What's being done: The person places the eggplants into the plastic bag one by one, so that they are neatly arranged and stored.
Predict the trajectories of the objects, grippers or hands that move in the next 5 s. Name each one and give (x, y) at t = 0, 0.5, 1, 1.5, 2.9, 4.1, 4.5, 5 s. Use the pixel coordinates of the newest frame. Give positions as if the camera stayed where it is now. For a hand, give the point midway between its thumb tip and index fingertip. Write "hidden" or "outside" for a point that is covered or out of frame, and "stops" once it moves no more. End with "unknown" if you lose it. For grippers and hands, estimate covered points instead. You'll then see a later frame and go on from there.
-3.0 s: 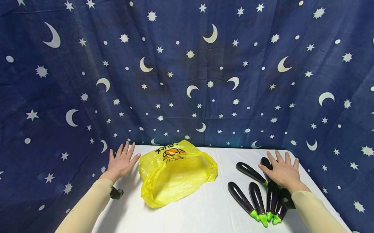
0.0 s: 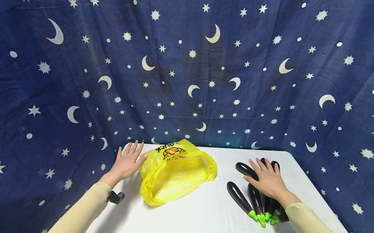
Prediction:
right hand: (249, 170) (242, 175) (236, 180) (233, 186) (241, 194) (238, 197) stops

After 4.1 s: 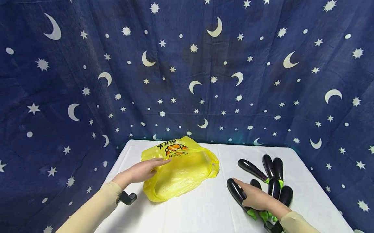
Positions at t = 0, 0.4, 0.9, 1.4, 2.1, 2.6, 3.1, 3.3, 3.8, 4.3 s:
purple eggplant with green stem: (240, 196) (240, 196) (240, 196) (240, 196) (240, 196) (239, 196) (239, 195) (237, 194) (230, 188) (217, 182)
left hand: (163, 167) (164, 166) (164, 165) (165, 164) (163, 163) (163, 161) (163, 160) (163, 160) (164, 159) (165, 157)
right hand: (241, 194) (240, 194) (240, 194) (240, 194) (240, 194) (240, 194) (240, 192) (238, 189) (233, 182) (220, 177)

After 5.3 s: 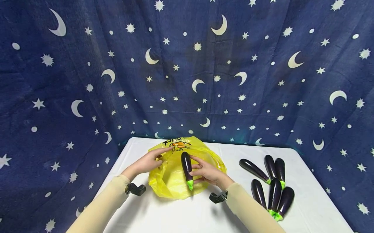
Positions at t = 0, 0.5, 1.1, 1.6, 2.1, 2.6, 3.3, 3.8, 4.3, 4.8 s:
purple eggplant with green stem: (188, 170) (174, 167) (165, 171) stops
right hand: (190, 165) (176, 163) (165, 165) (164, 167) (165, 165) (168, 165) (174, 164) (179, 168) (189, 174) (207, 170)

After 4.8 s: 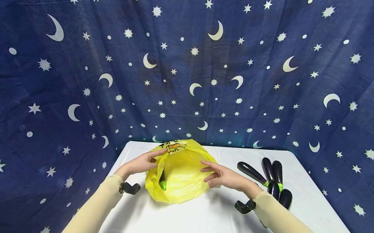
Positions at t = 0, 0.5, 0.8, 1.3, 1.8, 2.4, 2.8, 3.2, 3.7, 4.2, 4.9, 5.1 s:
right hand: (205, 173) (224, 163) (238, 162) (265, 166) (286, 180) (294, 197) (294, 201) (293, 203) stops

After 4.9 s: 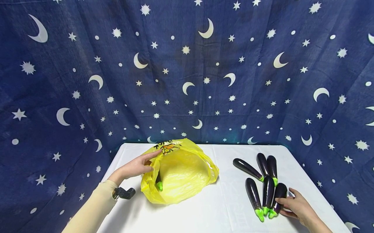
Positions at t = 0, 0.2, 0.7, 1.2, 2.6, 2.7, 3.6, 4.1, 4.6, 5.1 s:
purple eggplant with green stem: (278, 200) (278, 200) (278, 199) (282, 199) (258, 176) (254, 175) (225, 173) (211, 176) (196, 177) (186, 176)
right hand: (287, 197) (287, 197) (285, 197) (289, 195) (265, 172) (261, 171) (229, 167) (214, 170) (198, 171) (188, 169)

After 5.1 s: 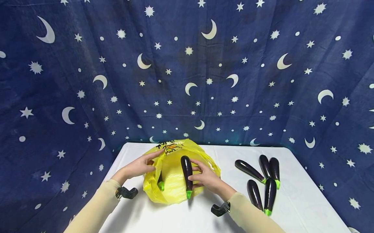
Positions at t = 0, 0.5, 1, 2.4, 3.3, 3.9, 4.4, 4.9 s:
purple eggplant with green stem: (188, 176) (181, 171) (173, 167) (164, 172) stops
right hand: (190, 170) (183, 165) (175, 161) (164, 165) (166, 167) (170, 168) (174, 172) (184, 177)

